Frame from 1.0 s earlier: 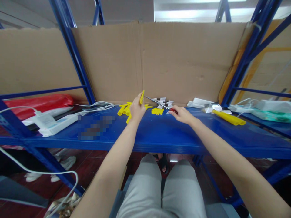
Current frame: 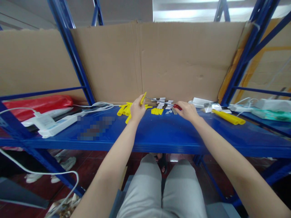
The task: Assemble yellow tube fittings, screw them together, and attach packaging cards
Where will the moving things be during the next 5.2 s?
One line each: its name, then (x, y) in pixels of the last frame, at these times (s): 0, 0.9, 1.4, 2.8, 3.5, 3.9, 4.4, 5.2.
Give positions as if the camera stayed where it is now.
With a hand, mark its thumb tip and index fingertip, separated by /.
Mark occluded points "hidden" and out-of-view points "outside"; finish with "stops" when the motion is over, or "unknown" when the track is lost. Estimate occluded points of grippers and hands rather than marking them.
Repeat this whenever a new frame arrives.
yellow T-shaped tube fitting: (136, 108) (137, 108) (137, 108) (142, 119) (143, 119) (143, 119) (144, 121) (148, 121)
red-handled screwdriver: (166, 104) (166, 104) (166, 105) (187, 111) (187, 113) (187, 114) stops
left hand: (143, 101)/(144, 94) (143, 100)/(144, 93) (143, 101)/(145, 94) (154, 117)/(156, 114) (155, 117)/(157, 115) (155, 117)/(156, 114) (153, 122)/(159, 115) (157, 121)/(158, 117)
right hand: (175, 107)/(175, 107) (173, 108)/(172, 107) (172, 109)/(172, 108) (188, 114)/(191, 112) (190, 116)/(191, 113) (188, 116)/(189, 113) (185, 116)/(187, 114) (184, 116)/(185, 115)

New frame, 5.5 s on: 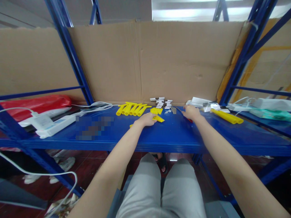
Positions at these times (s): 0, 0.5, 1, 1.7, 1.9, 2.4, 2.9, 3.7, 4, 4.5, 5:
right hand: (182, 111)/(183, 109) (169, 110)/(167, 110) (169, 113)/(166, 113) (167, 115)/(165, 116) (167, 115)/(166, 117) (163, 112)/(161, 113) (162, 112)/(160, 113) (163, 113)/(158, 114) (164, 113)/(156, 114) (163, 112)/(157, 115) (163, 110)/(157, 109)

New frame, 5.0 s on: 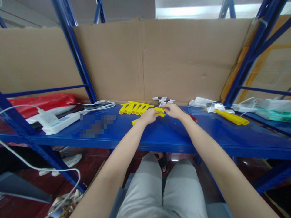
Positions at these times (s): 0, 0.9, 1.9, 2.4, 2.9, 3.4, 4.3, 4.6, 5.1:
yellow T-shaped tube fitting: (149, 117) (152, 118) hidden (151, 116) (152, 116) (151, 111) (155, 121) stops
right hand: (165, 110)/(159, 109) (164, 112)/(162, 110) (176, 112)/(173, 111) (174, 112)/(172, 111) (175, 113)/(173, 112) (172, 114)/(171, 113) (163, 108)/(164, 110) stops

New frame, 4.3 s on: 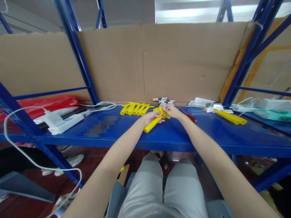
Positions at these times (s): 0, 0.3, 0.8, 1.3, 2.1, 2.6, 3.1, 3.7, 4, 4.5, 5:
red-handled screwdriver: (189, 116) (189, 116) (189, 116) (189, 116) (189, 116) (189, 116) (189, 116) (187, 103) (181, 99) (180, 106) (180, 105)
left hand: (161, 117)/(162, 111) (161, 116)/(162, 111) (161, 117)/(161, 110) (162, 117)/(162, 109) (162, 116)/(164, 109) (160, 115)/(159, 107) (161, 116)/(160, 108) (159, 116)/(158, 108) (159, 116)/(159, 108) (158, 116)/(155, 108) (157, 116)/(154, 109)
right hand: (163, 108)/(164, 110) (162, 109)/(163, 110) (162, 109)/(161, 110) (161, 108)/(163, 108) (159, 108)/(161, 110) (185, 105)/(185, 104) (183, 118)/(186, 116) (189, 107)/(191, 103) (187, 102)/(186, 102) (187, 106)/(184, 105) (188, 106)/(185, 105)

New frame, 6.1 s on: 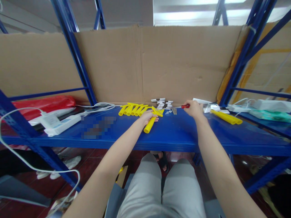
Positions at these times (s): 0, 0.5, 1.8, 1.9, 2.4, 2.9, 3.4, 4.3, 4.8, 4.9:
yellow T-shaped tube fitting: (152, 122) (152, 122) (143, 108) (142, 108) stops
red-handled screwdriver: (178, 107) (177, 106) (169, 100) (168, 100) (167, 100) (166, 103) stops
left hand: (156, 117)/(153, 109) (156, 116)/(153, 109) (146, 104)/(145, 95) (146, 103)/(145, 94) stops
right hand: (185, 107)/(183, 107) (185, 106)/(183, 106) (178, 102)/(176, 100) (176, 103)/(175, 101) (174, 103)/(174, 103) (172, 106)/(172, 105) (173, 107)/(173, 106) (172, 108)/(173, 107) stops

